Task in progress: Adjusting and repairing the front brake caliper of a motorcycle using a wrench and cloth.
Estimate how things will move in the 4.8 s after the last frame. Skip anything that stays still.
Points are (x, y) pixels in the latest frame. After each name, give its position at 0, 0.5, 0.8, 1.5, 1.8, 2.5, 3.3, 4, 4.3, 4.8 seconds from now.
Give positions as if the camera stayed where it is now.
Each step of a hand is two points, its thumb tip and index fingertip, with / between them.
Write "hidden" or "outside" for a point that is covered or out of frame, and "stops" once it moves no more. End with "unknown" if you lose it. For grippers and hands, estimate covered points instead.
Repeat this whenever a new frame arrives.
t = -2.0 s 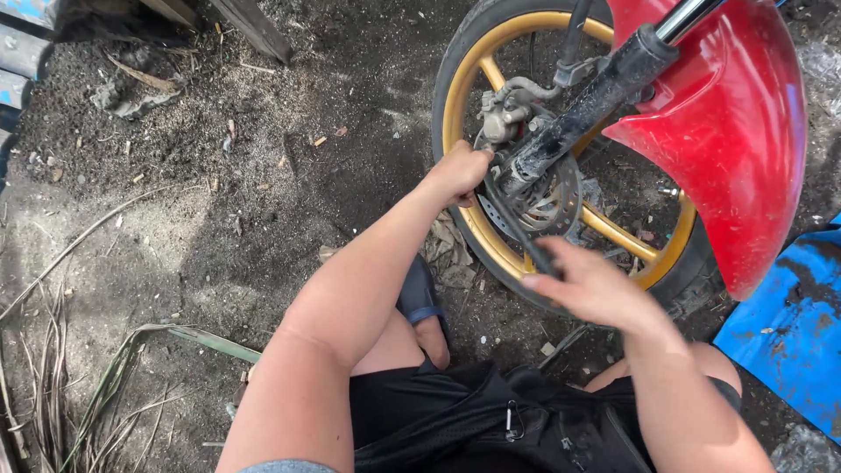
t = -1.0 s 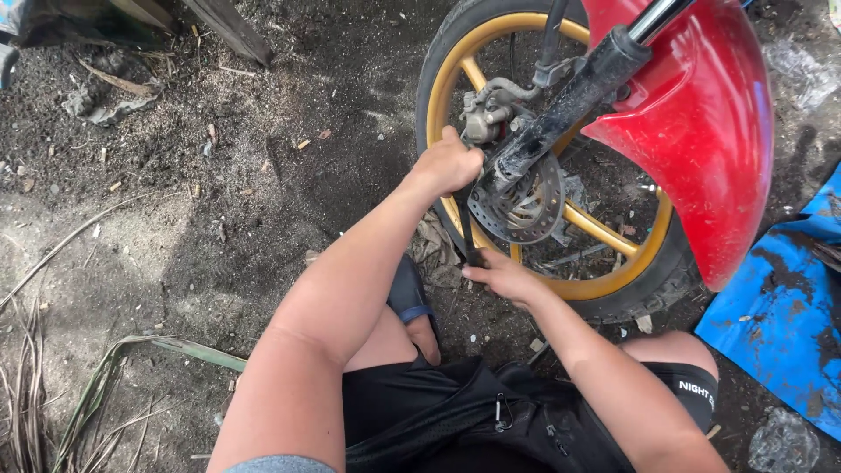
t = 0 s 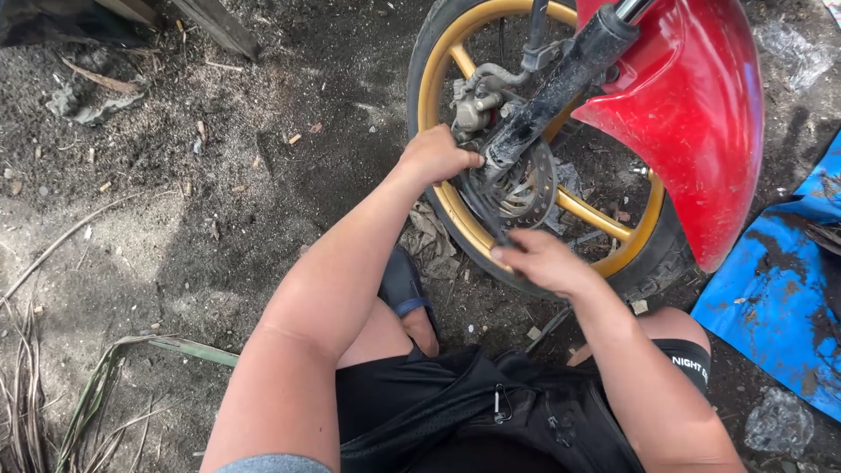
black ratchet wrench: (484, 213) (502, 198) (498, 197) (491, 195) (489, 192) (569, 180) (556, 170) (483, 186) (557, 166) (495, 196)
left hand: (473, 160)/(449, 149) (482, 120)/(478, 123) (490, 125)/(476, 117) (496, 110)/(485, 114) (497, 108)/(502, 96) (503, 101)/(481, 117) (498, 92)/(478, 114) (499, 124)/(470, 109) (479, 91)/(467, 117) (495, 117)/(465, 108)
right hand: (491, 255)/(495, 250) (521, 242)/(510, 234) (511, 240)/(500, 233) (500, 242)/(487, 236) (493, 235)/(490, 217) (622, 225)/(598, 188) (623, 216)/(614, 177) (488, 249)/(491, 220) (614, 216)/(618, 175) (504, 253)/(505, 224)

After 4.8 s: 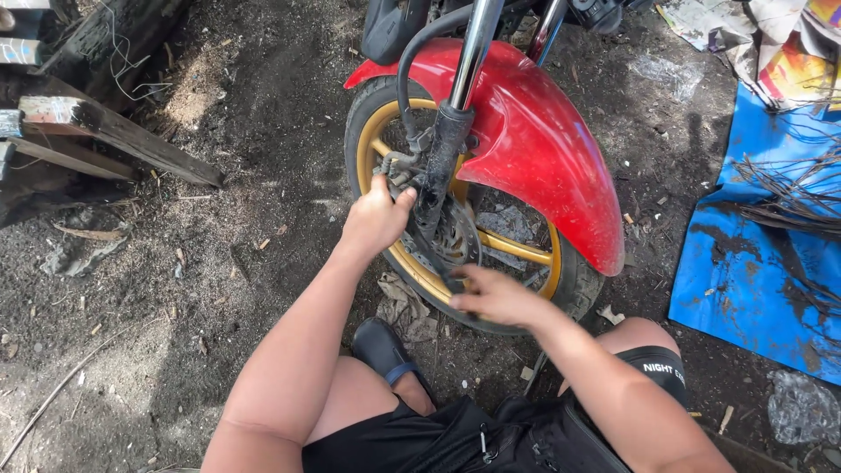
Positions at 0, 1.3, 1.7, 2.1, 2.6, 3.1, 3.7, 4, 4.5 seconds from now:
black ratchet wrench: (434, 254) (437, 260) (430, 256) (469, 236) (437, 245) (437, 258) (445, 248) (420, 260) (432, 250)
left hand: (413, 190)/(391, 188) (417, 191)/(392, 193) (412, 191)/(391, 193) (404, 172)/(403, 193) (409, 176)/(390, 182) (417, 182)/(395, 188) (398, 178)/(393, 199) (412, 185)/(387, 189) (404, 176)/(395, 197)
right hand: (452, 302)/(451, 276) (468, 316)/(467, 287) (442, 310)/(455, 281) (507, 280)/(505, 249) (468, 293)/(468, 268) (459, 305)/(460, 280) (487, 298)/(482, 267) (435, 307)/(436, 281) (461, 303)/(461, 276)

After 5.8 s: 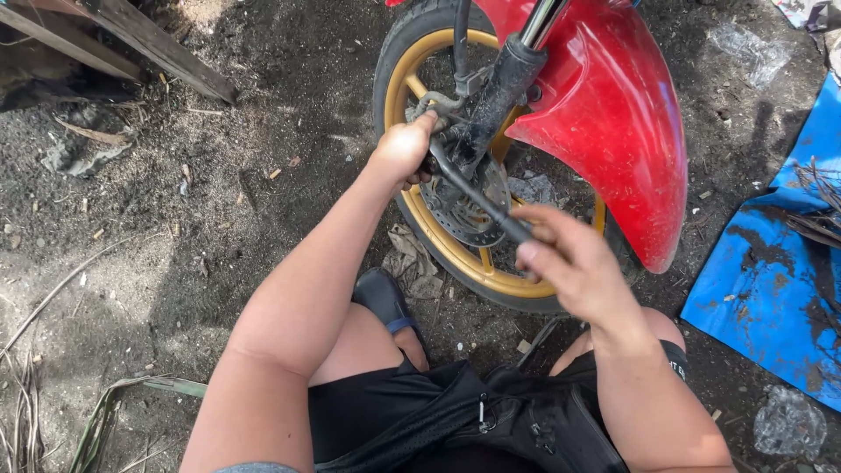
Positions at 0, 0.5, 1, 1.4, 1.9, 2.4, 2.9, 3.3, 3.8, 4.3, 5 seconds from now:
black ratchet wrench: (478, 196) (441, 216) (463, 217) (430, 219) (508, 185) (436, 212) (501, 192) (437, 207) (490, 204) (442, 232) (428, 224)
left hand: (435, 113)/(436, 145) (445, 128)/(424, 144) (447, 122)/(430, 158) (449, 136)/(425, 146) (434, 111)/(438, 146) (441, 125)/(427, 144) (432, 120)/(436, 148) (445, 121)/(430, 140) (439, 123)/(444, 159) (426, 156)/(416, 182) (425, 166)/(412, 181)
right hand: (529, 250)/(516, 214) (440, 270)/(444, 250) (490, 280)/(501, 243) (447, 279)/(452, 255) (556, 263)/(582, 211) (433, 277)/(437, 235) (550, 245)/(545, 214) (439, 258)/(446, 225) (517, 267)/(521, 234) (461, 295)/(459, 274) (435, 273)/(435, 259)

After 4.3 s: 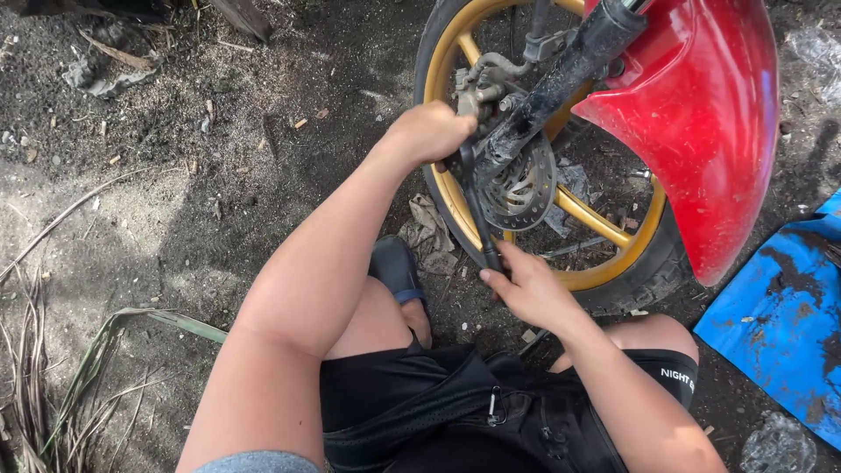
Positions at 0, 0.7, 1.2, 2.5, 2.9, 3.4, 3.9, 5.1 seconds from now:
black ratchet wrench: (476, 208) (458, 197) (465, 210) (476, 209) (464, 205) (509, 202) (461, 208) (488, 206)
left hand: (473, 123)/(455, 150) (467, 135)/(449, 148) (456, 117)/(441, 138) (468, 146)/(452, 148) (463, 146)/(448, 143) (475, 148)/(461, 144) stops
right hand: (485, 276)/(486, 254) (456, 249)/(458, 234) (482, 265)/(474, 254) (490, 267)/(497, 250) (461, 264)/(471, 246) (556, 237)/(548, 219) (467, 261)/(470, 247) (514, 258)/(515, 227)

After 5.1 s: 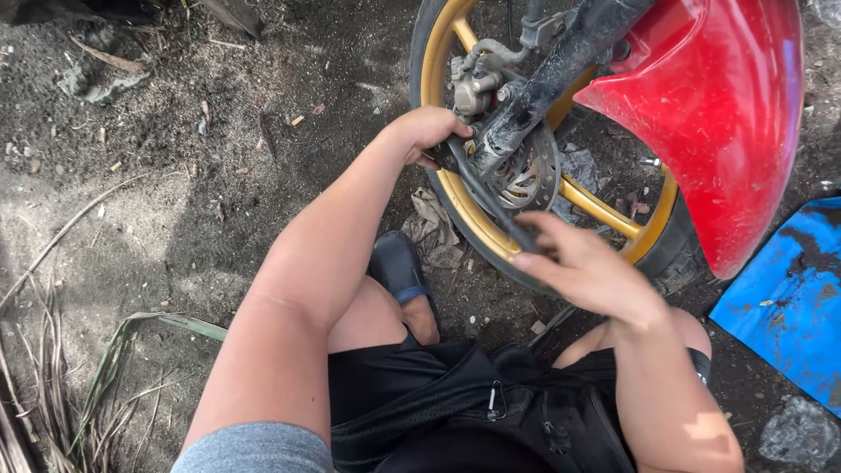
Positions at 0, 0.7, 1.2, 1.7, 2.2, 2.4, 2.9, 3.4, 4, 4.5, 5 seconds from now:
black ratchet wrench: (489, 200) (450, 199) (463, 205) (514, 259) (504, 285) stops
left hand: (472, 135)/(463, 135) (472, 138)/(466, 136) (453, 158)/(440, 155) (475, 133)/(466, 148) (471, 122)/(469, 144) (479, 125)/(466, 141) (477, 124)/(464, 138) (471, 122)/(453, 132) (462, 119)/(469, 150) (474, 121)/(464, 147) (461, 126)/(464, 146)
right hand: (516, 254)/(517, 221) (448, 259)/(456, 231) (492, 257)/(487, 239) (539, 295)/(552, 292) (536, 310)/(549, 307) stops

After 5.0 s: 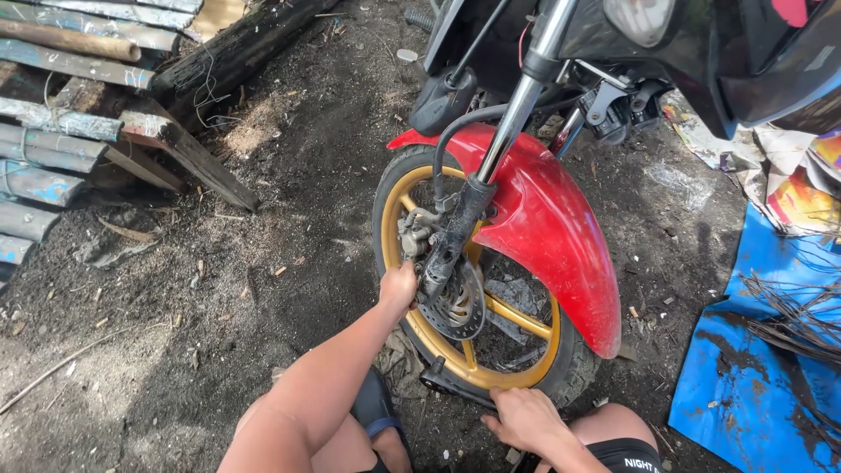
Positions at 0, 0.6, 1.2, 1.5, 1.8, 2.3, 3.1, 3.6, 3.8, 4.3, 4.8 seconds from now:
left hand: (407, 262)/(410, 276) (401, 247)/(404, 240) (431, 242)/(421, 247) (427, 248)/(422, 244) (430, 241)/(423, 248) (429, 237)/(426, 251) (429, 234)/(425, 249) (430, 233)/(424, 242) (425, 227)/(430, 253) (427, 226)/(431, 251) (431, 232)/(424, 244)

